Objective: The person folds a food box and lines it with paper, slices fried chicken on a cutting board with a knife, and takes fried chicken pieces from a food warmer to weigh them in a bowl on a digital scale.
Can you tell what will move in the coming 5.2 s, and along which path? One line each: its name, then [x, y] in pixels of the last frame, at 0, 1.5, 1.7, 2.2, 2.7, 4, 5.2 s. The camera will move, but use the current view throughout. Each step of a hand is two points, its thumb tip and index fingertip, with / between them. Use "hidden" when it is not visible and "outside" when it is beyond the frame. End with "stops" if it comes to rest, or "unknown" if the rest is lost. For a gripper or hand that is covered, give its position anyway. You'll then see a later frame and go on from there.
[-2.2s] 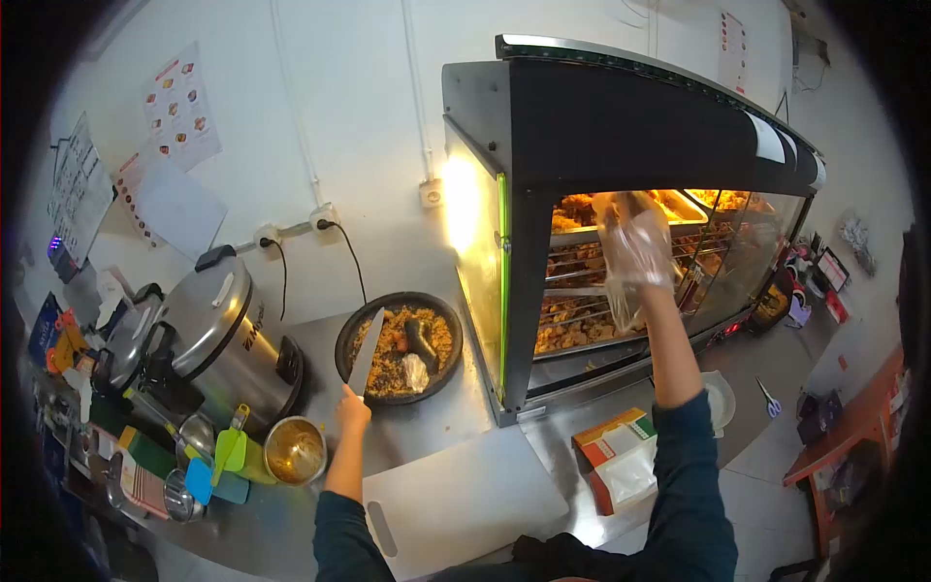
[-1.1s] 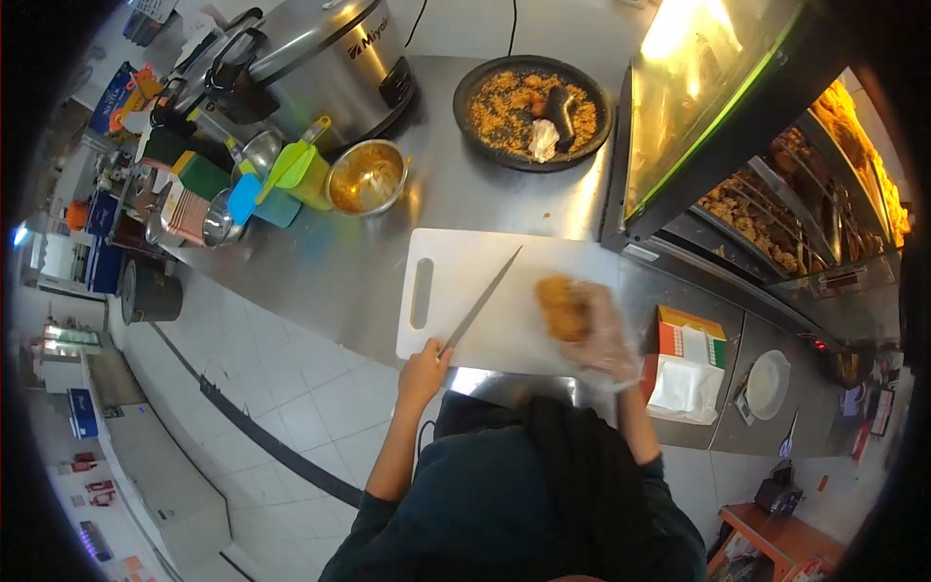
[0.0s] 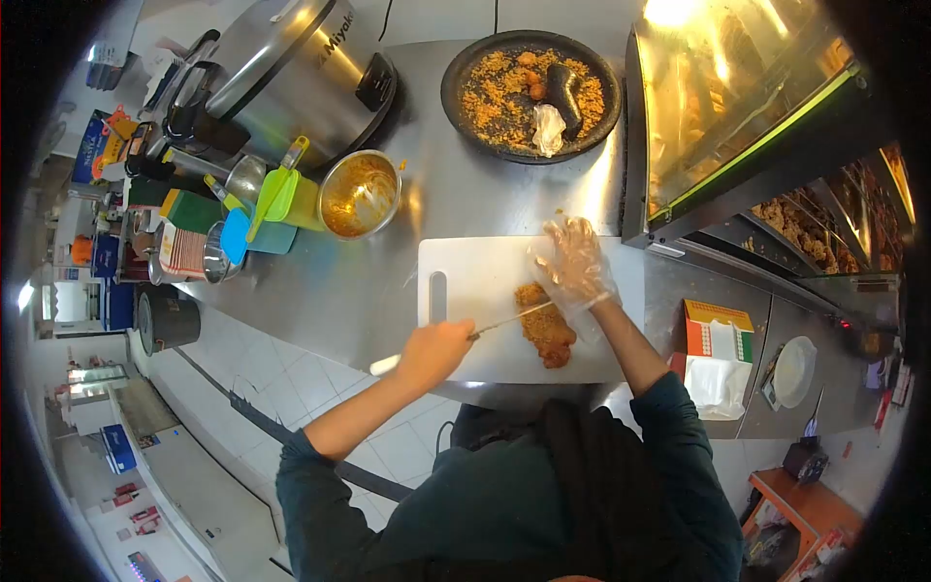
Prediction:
white-handled kitchen knife: [487, 327] [521, 344] [532, 358] [532, 371] [531, 364] [527, 359] [441, 325]
left hand: [471, 339]/[461, 333] [505, 357]/[496, 356] [507, 367]/[499, 366] [513, 384]/[508, 378] [512, 376]/[508, 367] [513, 363]/[506, 359] [447, 380]/[443, 383]
right hand: [540, 258]/[551, 220] [569, 269]/[592, 231] [575, 286]/[601, 250] [592, 304]/[614, 274] [594, 337]/[602, 296] [600, 319]/[618, 295] [574, 363]/[576, 340]

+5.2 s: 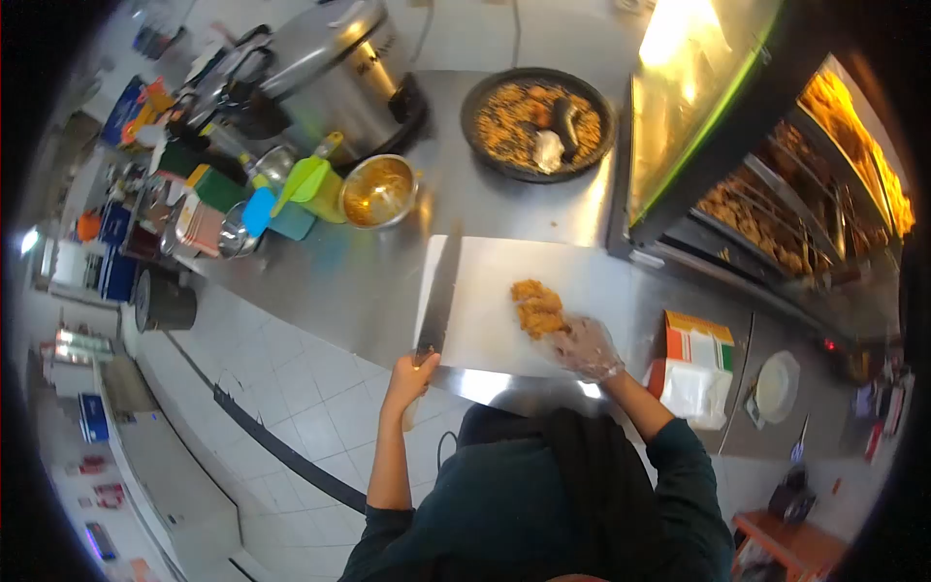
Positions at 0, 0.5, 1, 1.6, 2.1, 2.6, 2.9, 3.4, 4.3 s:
white-handled kitchen knife: [438, 308] [394, 167] [384, 200] [469, 313] [492, 317] [504, 340] [514, 342] [518, 348] [470, 335]
breaded fried chicken fillet: [540, 310] [525, 318] [525, 318] [532, 306] [528, 326] stops
steel bowl with orange sauce: [380, 191] [376, 192] [398, 222] [387, 229] stops
left hand: [437, 359]/[433, 365] [389, 210]/[381, 217] [389, 245]/[393, 251] [456, 356]/[456, 372] [472, 349]/[463, 355] [488, 363]/[480, 367] [494, 370]/[488, 367] [499, 373]/[492, 373] [464, 367]/[470, 373]
right hand: [558, 359]/[561, 338] [609, 301]/[606, 303] [440, 195]/[418, 209] [548, 338]/[521, 296] [516, 300]/[547, 255] [514, 274]/[519, 234] [526, 274]/[526, 232] [530, 275]/[536, 232] [543, 344]/[538, 289]

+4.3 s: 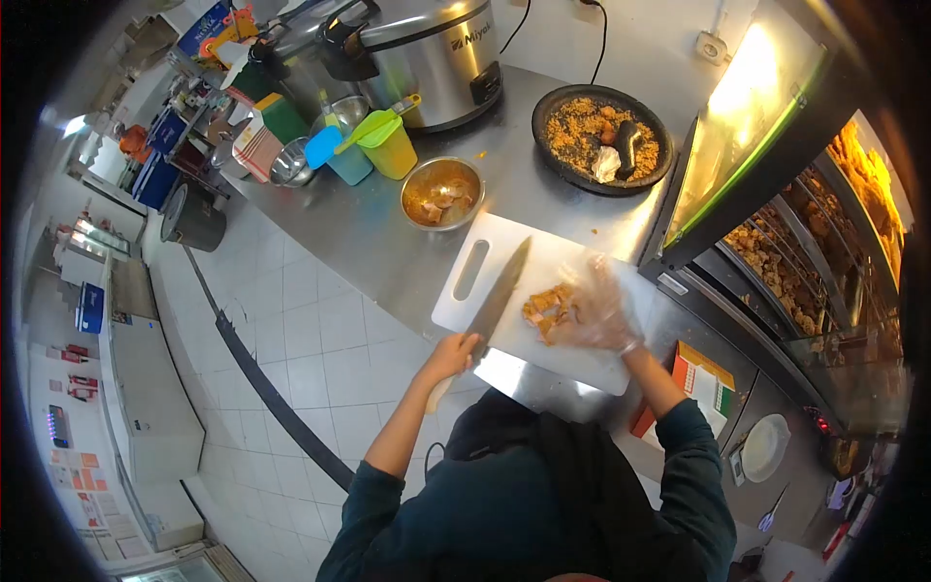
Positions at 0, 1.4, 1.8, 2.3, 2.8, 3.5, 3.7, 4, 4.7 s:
white-handled kitchen knife: [493, 308] [508, 353] [429, 286] [516, 298] [516, 294] [524, 279] [528, 277] [517, 286] [517, 286]
breaded fried chicken fillet: [550, 310] [445, 202] stops
left hand: [480, 337]/[482, 346] [507, 338]/[503, 354] [431, 316]/[437, 333] [502, 328]/[495, 306] [570, 328]/[564, 320] [511, 309]/[508, 286] [533, 316]/[533, 296] [562, 347]/[565, 331] [570, 384]/[571, 374]
right hand: [561, 330]/[570, 277] [482, 280]/[512, 245] [445, 135]/[467, 121] [641, 219]/[605, 187] [636, 247]/[601, 224] [764, 264]/[800, 264] [741, 245]/[771, 253] [741, 243]/[769, 250] [755, 253]/[773, 257]

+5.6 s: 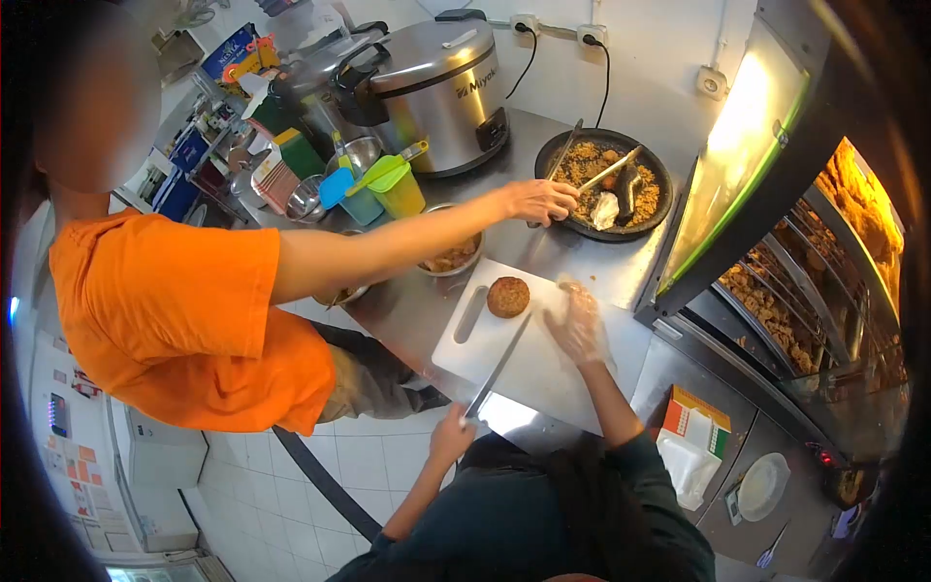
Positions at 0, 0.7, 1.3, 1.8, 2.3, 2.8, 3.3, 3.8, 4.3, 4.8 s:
white-handled kitchen knife: [493, 375] [491, 368] [525, 365] [534, 364] [534, 367] [537, 361] [542, 369] stops
round brown meat patty: [508, 297] [552, 346] [560, 355] stops
left hand: [473, 423]/[464, 409] [467, 407]/[461, 402] [505, 393]/[505, 381] [506, 387]/[507, 377] [508, 386]/[509, 376] [511, 381]/[509, 379] [515, 391]/[514, 384] [515, 394]/[514, 386] [518, 395]/[516, 387] [521, 391]/[522, 383]
right hand: [541, 310]/[567, 281] [545, 361]/[540, 335] [565, 361]/[583, 353] [563, 300]/[572, 275] [551, 314]/[553, 284] [561, 302]/[569, 266] [564, 315]/[574, 283] [581, 316]/[595, 285] [578, 326]/[591, 293] [575, 317]/[586, 288]

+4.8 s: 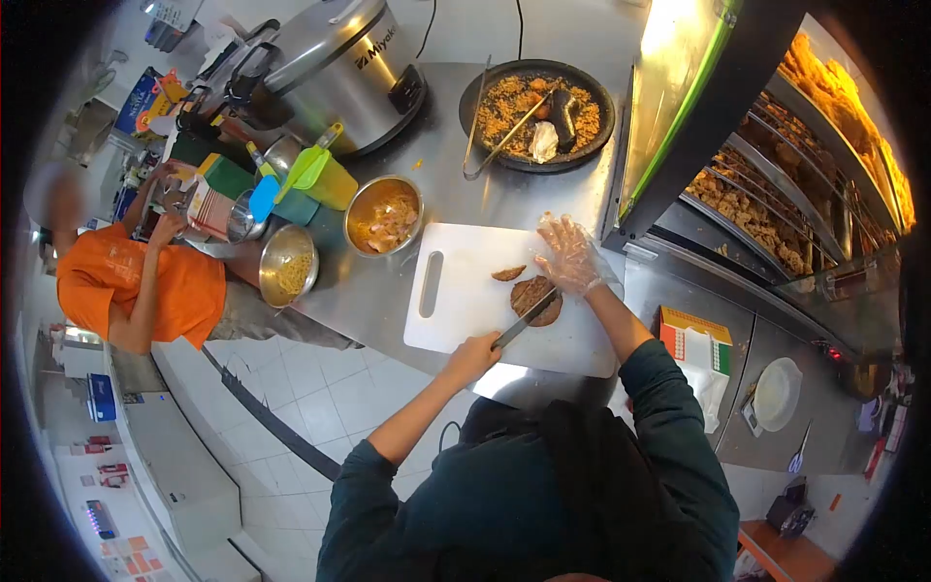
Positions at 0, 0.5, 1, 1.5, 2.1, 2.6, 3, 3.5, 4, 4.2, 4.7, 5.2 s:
white-handled kitchen knife: [521, 324] [476, 291] [479, 307] [479, 306] [471, 306] [447, 306] [513, 294] [535, 289] [531, 295] stops
round brown meat patty: [535, 301] [535, 301] [535, 301] [537, 301] [526, 297] [465, 257] stops
left hand: [501, 352]/[500, 343] [461, 332]/[455, 328] [471, 352]/[467, 349] [474, 350]/[472, 350] [470, 356]/[470, 358] [456, 354]/[453, 357] [502, 355]/[492, 337] [575, 354]/[573, 328] [677, 377]/[681, 361] [673, 374]/[677, 359] [648, 378]/[651, 363] [644, 374]/[649, 362]
right hand: [538, 261]/[542, 227] [533, 265]/[534, 244] [507, 282]/[510, 271] [535, 306]/[518, 282] [529, 322]/[502, 292] [458, 277]/[458, 238] [565, 288]/[571, 267] [751, 403]/[759, 401] [730, 430]/[747, 415] [731, 429]/[747, 413] [730, 401]/[735, 392] [741, 420]/[754, 416]

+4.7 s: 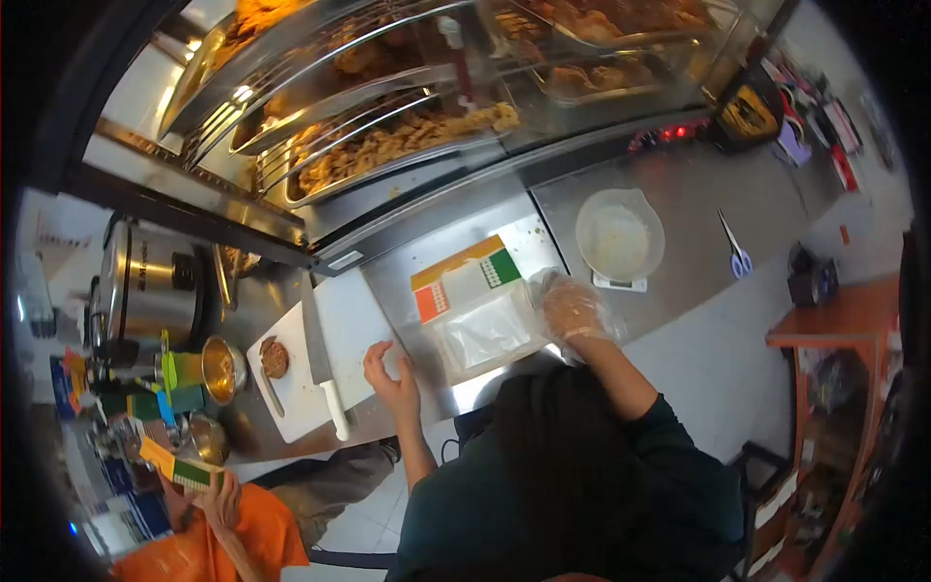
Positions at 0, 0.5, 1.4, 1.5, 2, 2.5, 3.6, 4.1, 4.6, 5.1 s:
handful of small fried chicken pieces: hidden hidden hidden hidden hidden hidden hidden [354, 154] [401, 131] [397, 214]
left hand: [402, 359]/[390, 346] [408, 354]/[402, 342] [395, 370]/[388, 357] [394, 375]/[387, 362] [390, 379]/[384, 368] [395, 396]/[391, 387] [392, 394]/[390, 385] [391, 393]/[388, 384] [390, 389]/[389, 382] [399, 377]/[398, 370]
right hand: [547, 297]/[555, 280] [578, 304]/[604, 282] [394, 161]/[392, 142] [391, 141]/[401, 137] [380, 153]/[388, 150] [375, 150]/[376, 134] [391, 142]/[374, 129] [344, 154]/[371, 125] [397, 146]/[407, 138] [409, 229]/[399, 194]

